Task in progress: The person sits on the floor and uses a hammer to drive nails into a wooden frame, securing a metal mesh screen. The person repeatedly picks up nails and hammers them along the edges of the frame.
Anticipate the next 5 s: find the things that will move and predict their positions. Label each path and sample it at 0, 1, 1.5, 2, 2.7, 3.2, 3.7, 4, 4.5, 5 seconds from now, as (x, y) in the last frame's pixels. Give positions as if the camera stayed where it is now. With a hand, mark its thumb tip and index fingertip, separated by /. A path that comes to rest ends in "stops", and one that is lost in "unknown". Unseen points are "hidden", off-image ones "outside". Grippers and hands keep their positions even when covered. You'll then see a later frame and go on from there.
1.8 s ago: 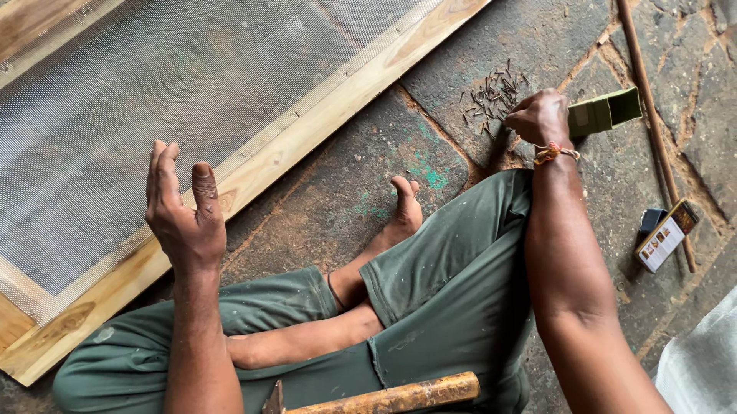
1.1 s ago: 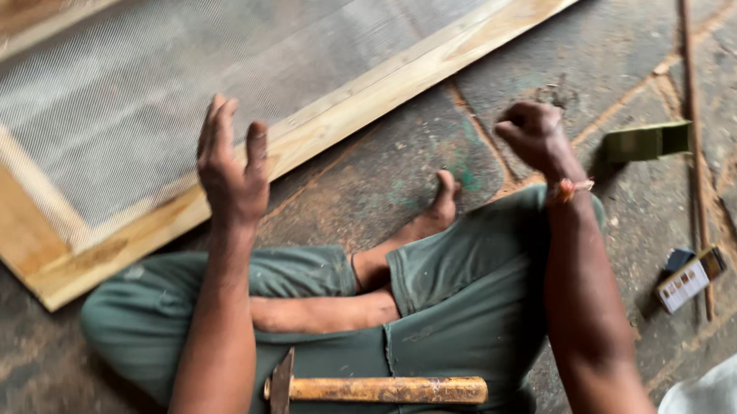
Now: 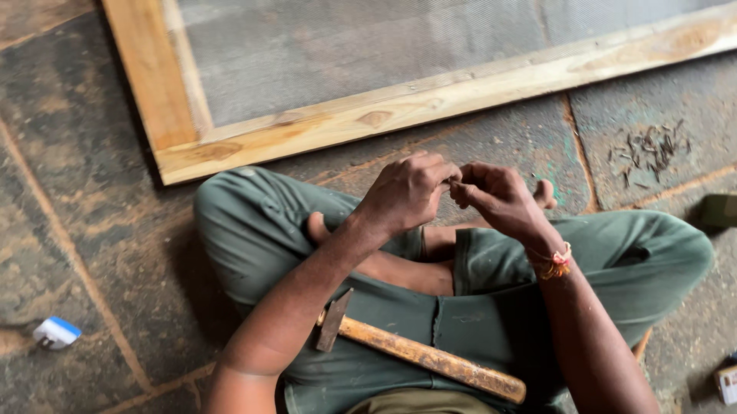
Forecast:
hammer with wooden handle: (415, 352) (415, 352) (415, 352) (415, 352) (415, 352) (415, 352) (408, 342) (475, 205) (413, 146) (412, 151)
small dark nail: (454, 184) (360, 98) (359, 98) (361, 101) (363, 105) (361, 99) (362, 96) (364, 95) (364, 98) (360, 104)
left hand: (438, 183)/(450, 179) (360, 95)/(358, 101) (358, 95)/(352, 104) (361, 105)/(354, 109) (362, 110)/(355, 115) (361, 105)/(355, 107) (359, 101)/(356, 102) (363, 97)/(359, 99) (364, 98)/(357, 102) (361, 101)/(355, 105)
right hand: (456, 186)/(452, 185) (381, 113)/(380, 110) (379, 115)/(376, 108) (380, 116)/(376, 110) (382, 131)/(377, 123) (389, 298)/(386, 274) (412, 339)/(415, 339) (461, 243)/(474, 187) (400, 159)/(409, 118) (398, 164)/(406, 119)

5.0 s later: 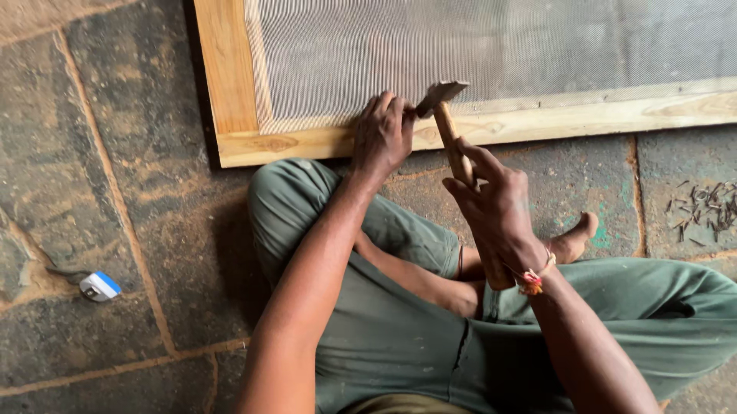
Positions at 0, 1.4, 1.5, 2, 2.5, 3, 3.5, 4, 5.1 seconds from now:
hammer with wooden handle: (464, 173) (460, 170) (473, 161) (465, 169) (466, 171) (472, 170) (463, 167) (470, 175) (553, 248)
small dark nail: (416, 115) (462, 114) stops
left hand: (415, 111)/(407, 113) (381, 80)/(361, 54) (381, 78)/(360, 53) (382, 78)/(361, 54) (382, 77)/(361, 55) (383, 77)/(362, 55) (383, 75)/(362, 54) (381, 74)/(360, 53) (466, 192)/(468, 186)
right hand: (445, 182)/(462, 140) (451, 184)/(468, 147) (459, 174)/(476, 144) (453, 183)/(474, 152) (455, 182)/(473, 148) (461, 178)/(474, 140) (461, 184)/(456, 150) (468, 196)/(464, 153) (543, 235)/(553, 210)

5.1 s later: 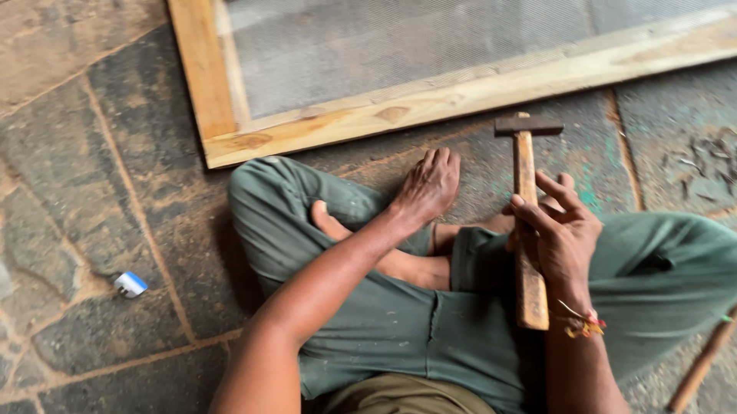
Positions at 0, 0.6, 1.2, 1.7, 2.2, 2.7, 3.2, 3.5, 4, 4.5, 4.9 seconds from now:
hammer with wooden handle: (526, 213) (501, 223) (502, 229) (506, 230) (503, 230) (502, 230) (504, 230) (488, 167) (462, 85) (467, 73) (470, 83)
small dark nail: hidden hidden hidden (371, 79) (383, 95) (383, 96) (385, 97) stops
left hand: (448, 170)/(449, 164) (186, 81)/(193, 78) (215, 84)/(218, 84) (367, 80)/(363, 74) (380, 93)/(375, 98) (382, 94)/(376, 98) (382, 95)/(375, 100) (383, 100)/(375, 102) stops
right hand: (517, 201)/(529, 175) (486, 214)/(491, 188) (481, 213)/(487, 190) (491, 215)/(495, 191) (486, 216)/(492, 194) (486, 216)/(490, 194) (489, 218)/(494, 193) (488, 175)/(487, 137) (451, 86)/(435, 66) (456, 81)/(439, 58) (458, 85)/(447, 61)

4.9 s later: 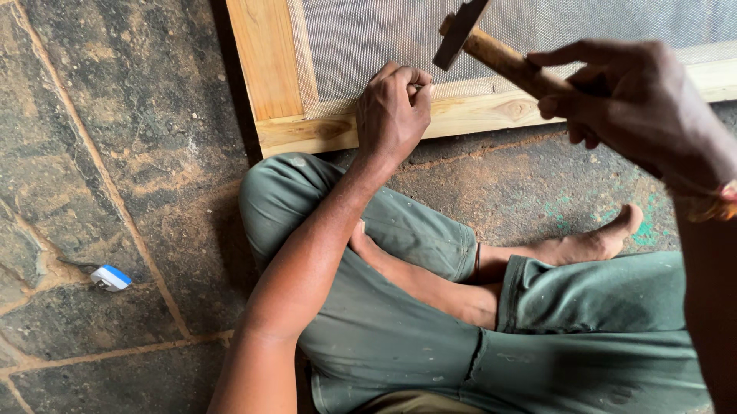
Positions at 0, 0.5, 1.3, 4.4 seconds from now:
hammer with wooden handle: (562, 95) (526, 141) (516, 157) (490, 178)
left hand: (427, 89)/(421, 90) (426, 90)/(419, 92) (412, 80)/(407, 83) unknown
right hand: (547, 96)/(536, 60) (506, 147)/(514, 110) (501, 158)/(514, 124) (488, 201)/(481, 174)

